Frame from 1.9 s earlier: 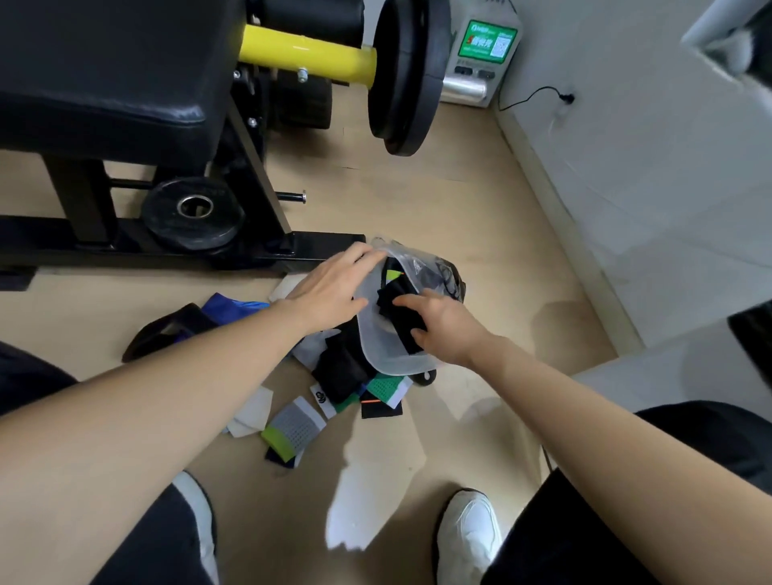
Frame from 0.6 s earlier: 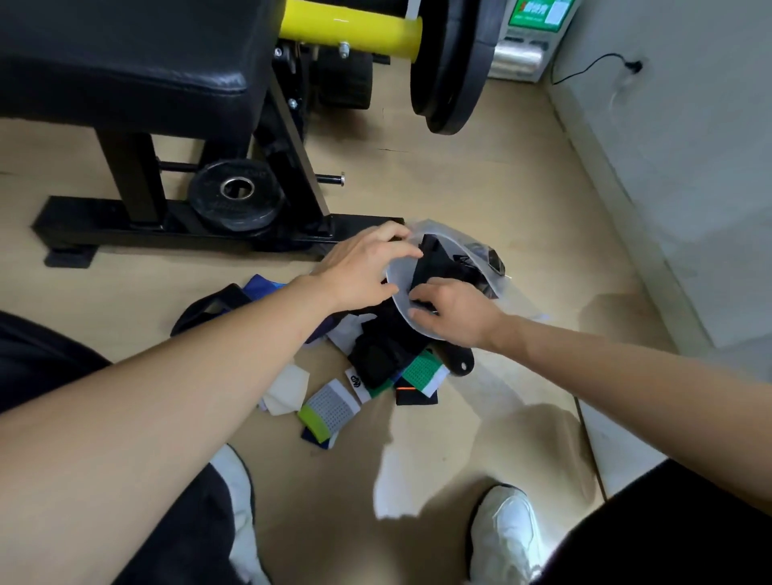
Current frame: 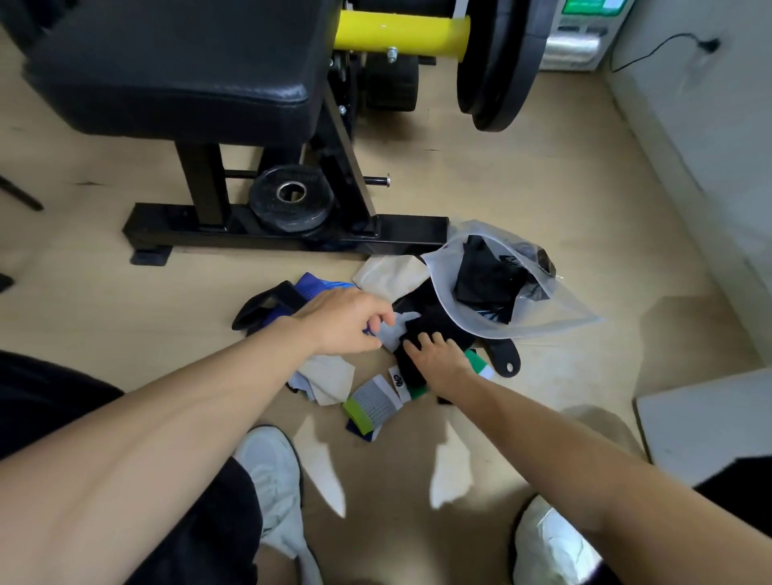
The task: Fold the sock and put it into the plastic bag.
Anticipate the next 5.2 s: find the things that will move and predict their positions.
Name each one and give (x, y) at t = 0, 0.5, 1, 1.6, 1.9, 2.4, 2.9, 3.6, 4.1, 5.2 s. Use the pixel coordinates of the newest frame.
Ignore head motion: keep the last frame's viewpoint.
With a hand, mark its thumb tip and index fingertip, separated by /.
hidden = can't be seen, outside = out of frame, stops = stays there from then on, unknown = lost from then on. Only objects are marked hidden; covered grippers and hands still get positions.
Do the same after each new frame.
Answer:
black brace with grey trim: (416, 359) (401, 325) (429, 286) (478, 336) (454, 315) (475, 304) (486, 255) (483, 261) (480, 292) (484, 286)
left hand: (376, 337)/(391, 324) (395, 349)/(398, 321) (430, 240)/(436, 263) (449, 284)/(461, 275) (430, 250)/(431, 256) (433, 247)/(421, 287) (476, 284)/(483, 268) (433, 241)/(447, 227) (429, 193)/(461, 238) (417, 249)/(443, 238)
right hand: (430, 368)/(411, 338) (397, 349)/(395, 335) (455, 274)/(461, 265) (478, 317)/(466, 282) (488, 295)/(480, 277) (512, 261)/(521, 281) (518, 253)/(524, 255) (500, 277)/(507, 266) (504, 278)/(502, 266) (526, 275)/(505, 264)

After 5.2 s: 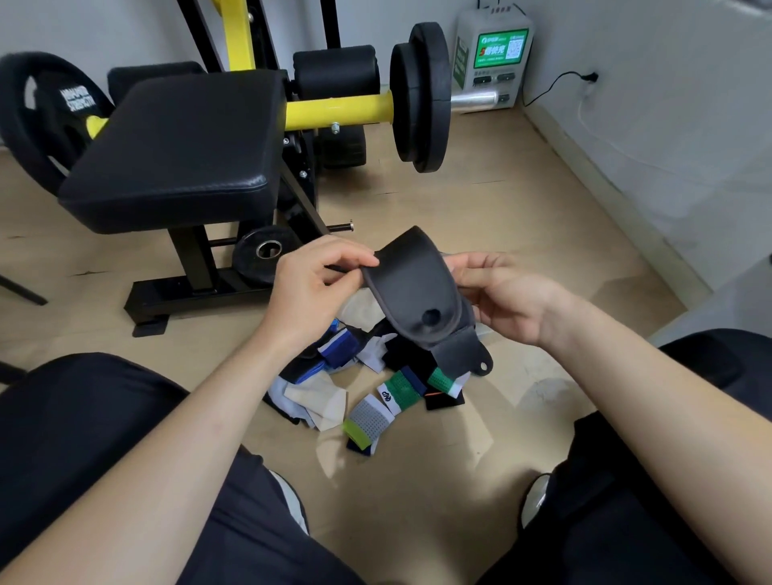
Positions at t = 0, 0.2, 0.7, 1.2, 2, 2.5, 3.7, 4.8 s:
translucent plastic bag: (421, 255) (421, 255) (421, 255) (421, 255) (421, 255) (421, 255) (437, 285) (446, 279)
black brace with grey trim: (416, 292) (421, 297) (420, 296) (389, 295) (421, 291) (410, 302) (439, 293) (441, 280)
left hand: (360, 274)/(374, 262) (362, 280)/(383, 274) (369, 290)/(387, 268) (373, 267)/(365, 246) (410, 306)/(417, 276) (405, 301)/(402, 279) (411, 288)/(416, 245) (404, 289)/(422, 256)
right hand: (442, 278)/(427, 274) (443, 271)/(431, 266) (432, 274)/(434, 261) (414, 304)/(414, 287) (435, 277)/(424, 274) (421, 294)/(417, 274) (454, 311)/(441, 291) (428, 305)/(441, 281)

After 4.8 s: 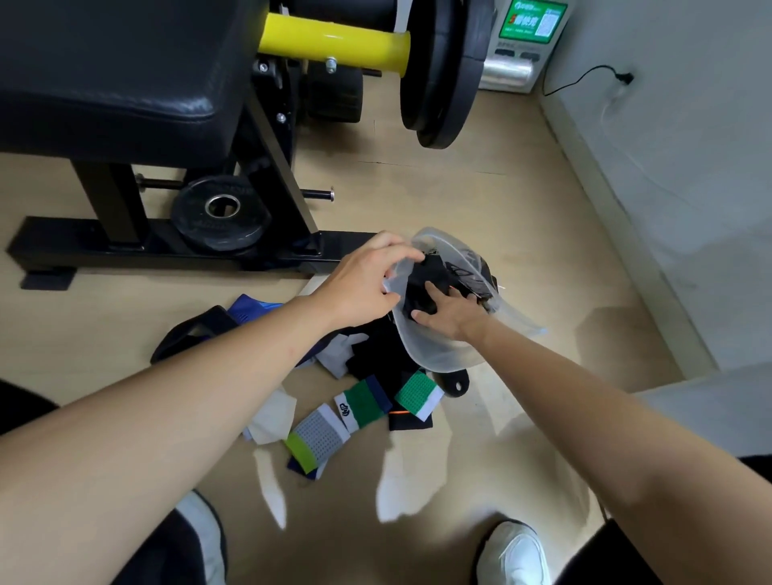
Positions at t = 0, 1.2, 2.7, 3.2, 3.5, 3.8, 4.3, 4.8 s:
green, white and blue band: (363, 403) (368, 402) (407, 379) (437, 397) (438, 385) (455, 349) (426, 297) (417, 287)
left hand: (391, 295)/(421, 258) (364, 411)/(353, 379) (369, 380)/(391, 359) (421, 393)/(409, 380) (417, 384)/(417, 364) (416, 318)/(421, 301) (383, 309)/(391, 275) (386, 308)/(393, 274)
right hand: (411, 312)/(429, 283) (411, 425)/(410, 396) (420, 390)/(412, 360) (473, 385)/(447, 374) (443, 394)/(450, 368) (466, 359)/(469, 344) (432, 320)/(425, 301) (406, 311)/(405, 295)

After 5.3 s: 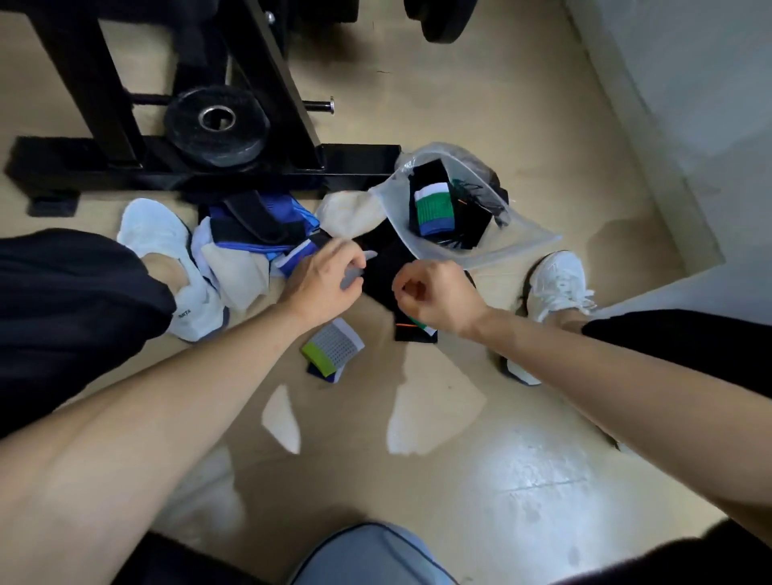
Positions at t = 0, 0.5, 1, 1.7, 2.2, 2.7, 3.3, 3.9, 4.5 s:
grey and lime band: (333, 346) (342, 353) (383, 337) (388, 307) (387, 314) (407, 238) (430, 215) (424, 217) (424, 217)
blue band with white edges: (323, 373) (323, 373) (323, 373) (323, 373) (323, 373) (323, 373) (323, 373) (323, 373) (348, 379)
left hand: (359, 278)/(358, 266) (341, 362)/(329, 334) (381, 331)/(378, 324) (372, 313)/(384, 288) (383, 316)/(384, 299) (380, 213)/(376, 219) (400, 234)/(396, 246) (394, 274)/(388, 276) (347, 374)/(348, 357)
right hand: (404, 294)/(399, 294) (388, 341)/(390, 332) (389, 338)/(392, 328) (403, 316)/(397, 302) (397, 321)/(392, 316) (421, 260)/(406, 242) (425, 244)/(427, 223) (417, 250)/(413, 245) (382, 370)/(383, 361)

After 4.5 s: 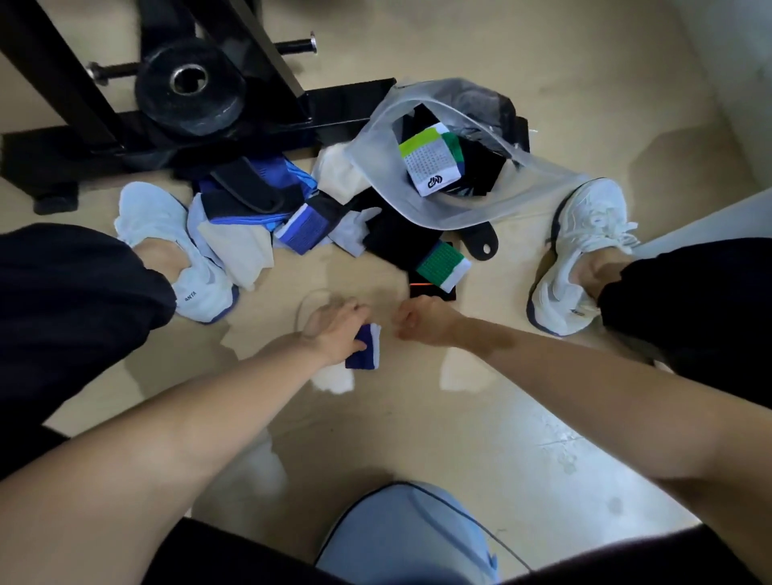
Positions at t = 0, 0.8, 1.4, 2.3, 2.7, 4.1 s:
blue band with white edges: (363, 346) (396, 287) (378, 287) (383, 291) (386, 276) (384, 281)
left hand: (364, 340)/(362, 322) (371, 282)/(364, 290) (383, 275)/(370, 277) (376, 263)/(365, 267) (372, 266)/(376, 268) (385, 280)/(382, 269)
right hand: (397, 334)/(399, 323) (418, 279)/(428, 278) (394, 287)/(400, 286) (403, 280)/(408, 277) (397, 285)/(400, 277) (395, 288)/(396, 261)

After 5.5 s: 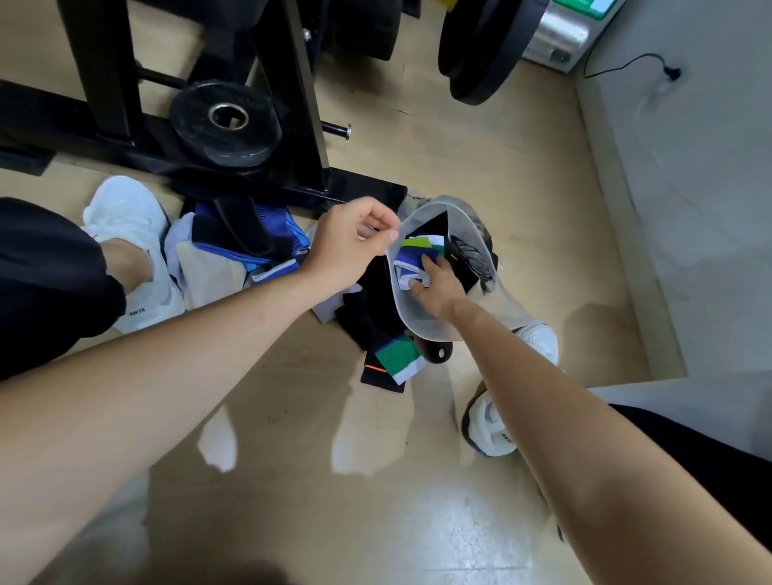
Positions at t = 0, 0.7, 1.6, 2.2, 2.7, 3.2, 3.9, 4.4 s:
green, white and blue band: hidden (395, 360) (373, 371) (358, 357) (365, 361) (378, 358) (431, 277) (426, 246)
left hand: (391, 234)/(395, 229) (357, 245)/(357, 243) (373, 401)/(371, 373) (362, 349)/(347, 341) (365, 357)/(371, 353) (375, 363)/(378, 360) (390, 257)/(390, 245) (403, 242)/(428, 191)
right hand: (412, 281)/(426, 255) (402, 361)/(406, 368) (389, 361)/(392, 370) (376, 359)/(389, 350) (385, 356)/(394, 353) (392, 352)/(405, 342) (452, 289)/(441, 275) (425, 269)/(434, 241)

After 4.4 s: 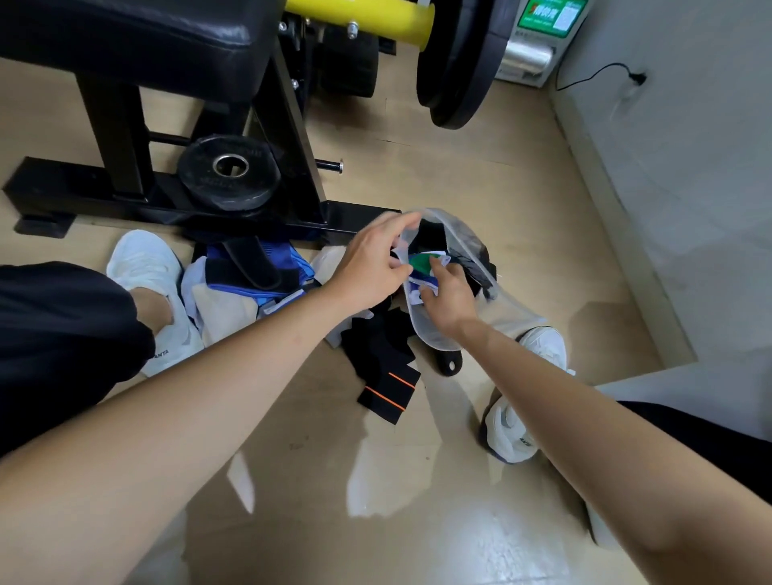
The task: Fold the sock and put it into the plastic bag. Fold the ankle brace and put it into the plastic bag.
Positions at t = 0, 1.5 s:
left hand: (402, 263)/(420, 215) (239, 311)/(220, 267)
right hand: (426, 286)/(431, 259) (273, 315)/(274, 275)

